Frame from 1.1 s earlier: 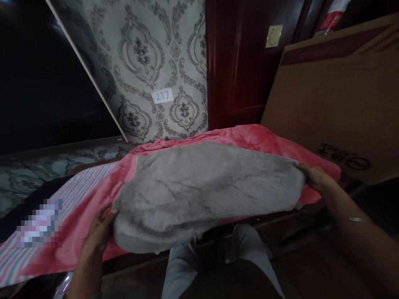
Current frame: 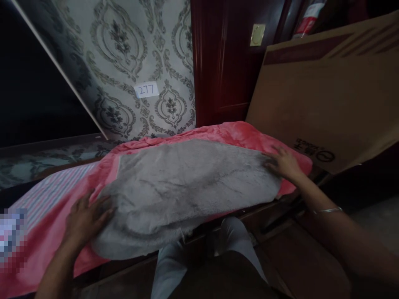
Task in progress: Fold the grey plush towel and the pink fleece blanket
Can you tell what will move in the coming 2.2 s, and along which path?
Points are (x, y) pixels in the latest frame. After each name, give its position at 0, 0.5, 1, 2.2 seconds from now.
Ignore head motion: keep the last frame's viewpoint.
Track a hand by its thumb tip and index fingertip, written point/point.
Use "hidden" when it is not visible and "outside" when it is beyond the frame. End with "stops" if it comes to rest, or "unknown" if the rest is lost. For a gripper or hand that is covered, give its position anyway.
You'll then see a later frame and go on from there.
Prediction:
grey plush towel: (187, 191) (186, 190) (194, 187) (186, 191)
left hand: (113, 208)/(112, 200) (137, 204)/(137, 205) (128, 193)/(129, 195) (128, 199)/(128, 204)
right hand: (264, 163)/(260, 156) (237, 173)/(234, 174) (242, 167)/(240, 168) (233, 169)/(231, 172)

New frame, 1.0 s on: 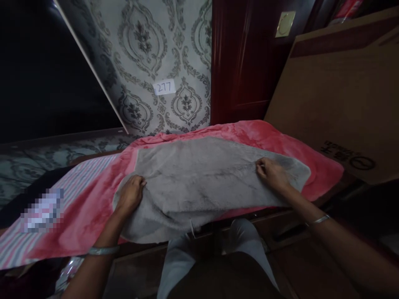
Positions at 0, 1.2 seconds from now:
grey plush towel: (206, 183) (197, 186)
right hand: (257, 167)/(256, 168) (247, 168)/(245, 171)

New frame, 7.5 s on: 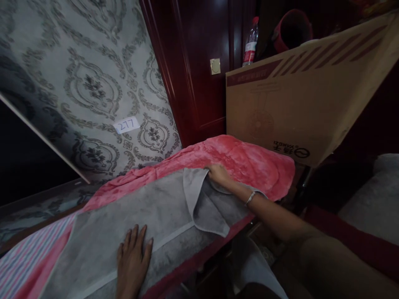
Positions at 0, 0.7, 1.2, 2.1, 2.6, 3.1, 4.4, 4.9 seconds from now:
grey plush towel: (150, 228) (164, 214) (158, 222) (170, 214) (168, 214) (164, 218) (152, 217) (164, 205)
left hand: (146, 239)/(144, 228) (146, 243)/(145, 228) (150, 249)/(153, 233) (144, 270)/(154, 255) unknown
right hand: (210, 171)/(203, 167) (226, 156)/(226, 160) (238, 181)/(241, 183) (249, 177)/(253, 179) (251, 180)/(257, 181) (251, 182)/(258, 183) (242, 153)/(247, 155) (230, 132)/(235, 136)

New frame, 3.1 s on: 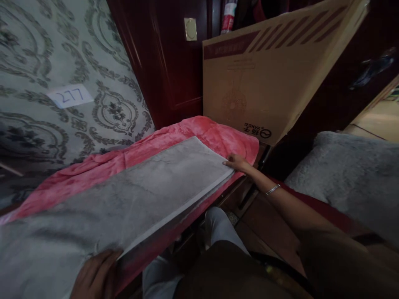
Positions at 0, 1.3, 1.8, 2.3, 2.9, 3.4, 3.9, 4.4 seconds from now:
grey plush towel: (134, 206) (112, 208) (129, 194) (142, 183) (144, 195) (144, 196) (149, 197) (150, 190)
right hand: (222, 163)/(227, 163) (213, 134)/(218, 137) (201, 112)/(207, 116) (219, 134)/(226, 139) (221, 151)/(229, 154) (213, 144)/(216, 146) (201, 135)/(201, 136) (211, 146)/(215, 147)

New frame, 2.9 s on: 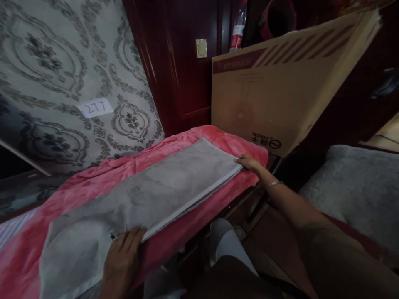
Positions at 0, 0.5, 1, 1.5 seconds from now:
right hand: (229, 160)/(238, 163) (221, 152)/(224, 155) (209, 143)/(210, 144) (219, 154)/(223, 155)

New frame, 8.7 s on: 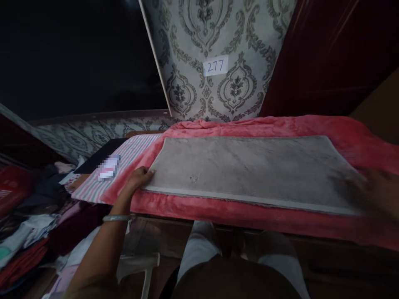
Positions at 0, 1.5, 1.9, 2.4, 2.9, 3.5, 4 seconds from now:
grey plush towel: (240, 170) hidden (244, 169) (248, 171) (253, 169) stops
right hand: (332, 172)/(335, 163) (268, 176)/(265, 163) (267, 175)/(265, 163) (266, 173)/(264, 163) (228, 185)/(223, 171) (230, 187)/(223, 176) (225, 163)/(224, 152)

